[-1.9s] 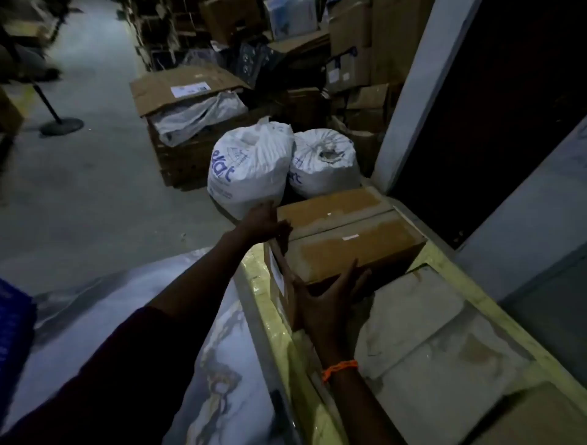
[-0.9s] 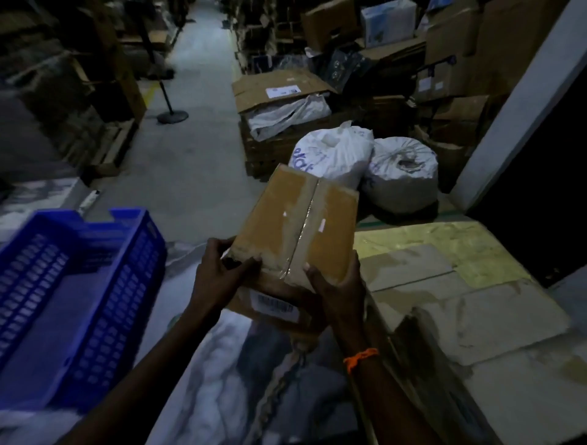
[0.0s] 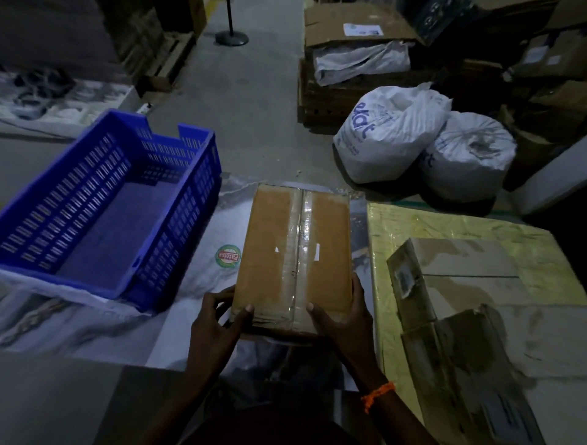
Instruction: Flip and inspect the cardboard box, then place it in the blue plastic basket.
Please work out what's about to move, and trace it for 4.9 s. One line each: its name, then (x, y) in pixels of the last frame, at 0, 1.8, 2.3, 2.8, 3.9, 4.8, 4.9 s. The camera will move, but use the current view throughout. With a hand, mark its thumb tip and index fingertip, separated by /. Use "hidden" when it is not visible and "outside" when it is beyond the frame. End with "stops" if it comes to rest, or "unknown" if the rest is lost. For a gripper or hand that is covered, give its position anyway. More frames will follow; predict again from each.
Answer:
brown taped cardboard box with labels: (295, 261) (297, 223) (303, 225) (305, 231) (308, 209) (294, 255) (294, 261)
left hand: (251, 309)/(237, 294) (267, 240)/(240, 201) (253, 249)/(239, 228) (236, 237)/(239, 225) (269, 205)/(250, 160) (247, 295)/(238, 283) (244, 303)/(236, 294)
right hand: (307, 304)/(351, 268) (335, 242)/(361, 201) (358, 262)/(361, 251) (373, 248)/(367, 243) (343, 193)/(373, 168) (339, 289)/(351, 281) (342, 296)/(352, 291)

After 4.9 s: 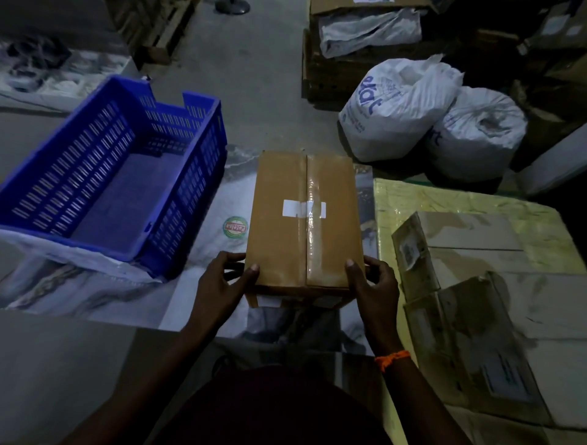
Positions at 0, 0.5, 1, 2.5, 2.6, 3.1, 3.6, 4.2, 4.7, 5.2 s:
brown taped cardboard box with labels: (305, 227) (305, 230) (306, 229) (340, 198) (320, 201) (283, 219) (288, 229) (297, 204) (305, 234) (303, 249)
left hand: (255, 266)/(247, 258) (263, 218)/(251, 202) (281, 193)/(270, 169) (284, 208)/(273, 180) (271, 209)/(274, 179) (228, 205)/(214, 195) (233, 230)/(213, 210) (242, 193)/(226, 171) (219, 202)/(226, 207) (234, 236)/(228, 234)
right hand: (351, 262)/(361, 257) (337, 218)/(352, 209) (330, 186)/(343, 176) (406, 194)/(406, 188) (363, 200)/(375, 186) (327, 221)/(338, 217) (339, 223)/(358, 209) (351, 178)/(363, 177) (400, 219)/(374, 229) (371, 240)/(371, 243)

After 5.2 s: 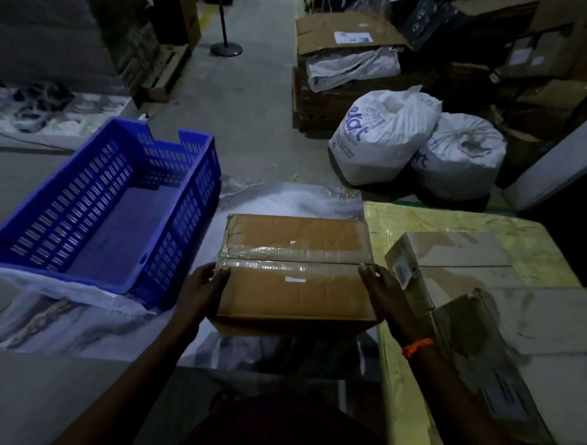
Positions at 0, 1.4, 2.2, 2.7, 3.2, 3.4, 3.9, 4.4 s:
brown taped cardboard box with labels: (295, 273) (300, 259) stops
left hand: (228, 264)/(222, 262) (234, 279)/(222, 258) (290, 253)/(286, 227) (288, 253)/(283, 226) (273, 246)/(262, 215) (274, 245)/(263, 214) (266, 235)/(241, 213) (236, 220)/(230, 226)
right hand: (360, 263)/(361, 265) (356, 275)/(382, 262) (299, 247)/(304, 223) (296, 250)/(300, 223) (327, 249)/(336, 221) (325, 248)/(337, 221) (351, 228)/(362, 232) (386, 225)/(382, 233)

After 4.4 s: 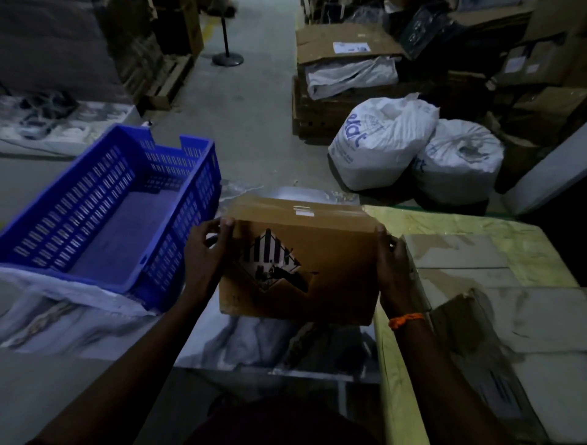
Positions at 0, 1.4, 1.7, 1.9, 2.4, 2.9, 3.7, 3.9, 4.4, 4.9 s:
brown taped cardboard box with labels: (300, 261) (296, 263) (297, 263) (297, 262) (297, 263) (301, 242) (286, 247) stops
left hand: (234, 220)/(229, 227) (283, 258)/(280, 233) (283, 263)/(278, 235) (277, 268)/(273, 239) (271, 253)/(243, 222) (266, 233)/(225, 188) (224, 267)/(207, 256) (230, 263)/(213, 244) (276, 243)/(277, 223) (270, 228)/(267, 203)
right hand: (381, 225)/(377, 234) (293, 256)/(301, 231) (296, 262)/(304, 233) (309, 268)/(322, 238) (330, 249)/(365, 235) (354, 214)/(388, 212) (345, 269)/(364, 269) (339, 261)/(360, 250) (283, 241)/(292, 216) (296, 232)/(307, 207)

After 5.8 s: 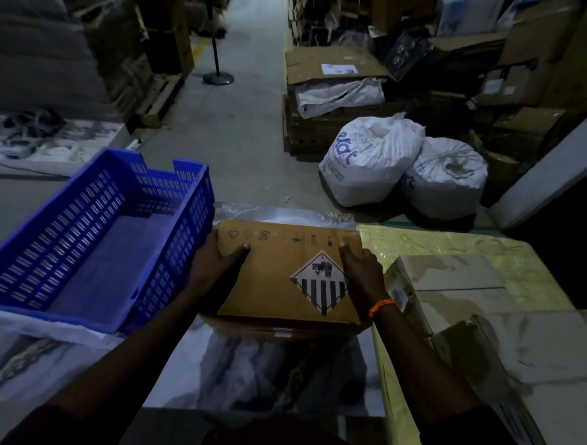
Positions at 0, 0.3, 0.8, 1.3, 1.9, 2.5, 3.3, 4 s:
brown taped cardboard box with labels: (287, 278) (289, 265) (292, 271) (292, 286) (294, 285) (296, 284) (301, 266) (256, 280)
left hand: (248, 245)/(222, 229) (242, 231)/(219, 220) (237, 282)/(218, 268) (247, 284)/(238, 260) (277, 276)/(277, 252) (270, 286)/(265, 258) (277, 288)/(262, 256) (234, 271)/(209, 211)
right hand: (343, 240)/(348, 252) (363, 226)/(369, 240) (347, 278)/(366, 283) (321, 279)/(341, 259) (294, 272)/(301, 247) (312, 290)/(320, 261) (327, 249)/(356, 215) (269, 287)/(250, 222)

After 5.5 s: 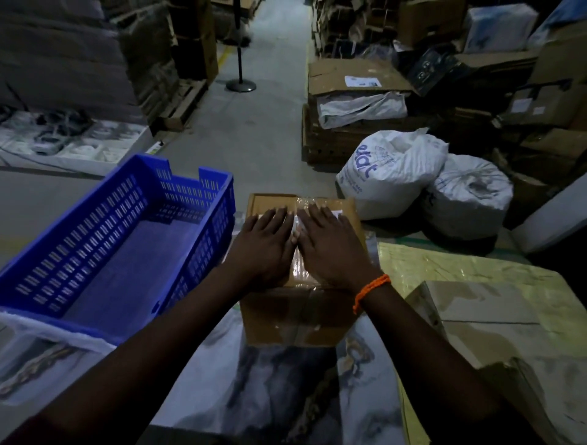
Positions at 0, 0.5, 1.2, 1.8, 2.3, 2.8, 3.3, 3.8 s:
brown taped cardboard box with labels: (301, 266) (303, 271) (305, 273) (318, 254) (304, 249) (297, 257) (298, 257) (305, 232)
left hand: (296, 237)/(291, 211) (294, 249)/(284, 212) (286, 234)/(264, 219) (296, 226)/(264, 202) (277, 222)/(255, 207) (270, 253)/(254, 254) (285, 259)/(261, 242) (260, 273)/(255, 245)
right hand: (302, 230)/(303, 209) (310, 245)/(323, 214) (326, 228)/(346, 225) (367, 217)/(379, 220) (345, 231)/(357, 216) (322, 262)/(340, 256) (310, 259)/(332, 243) (327, 273)/(349, 251)

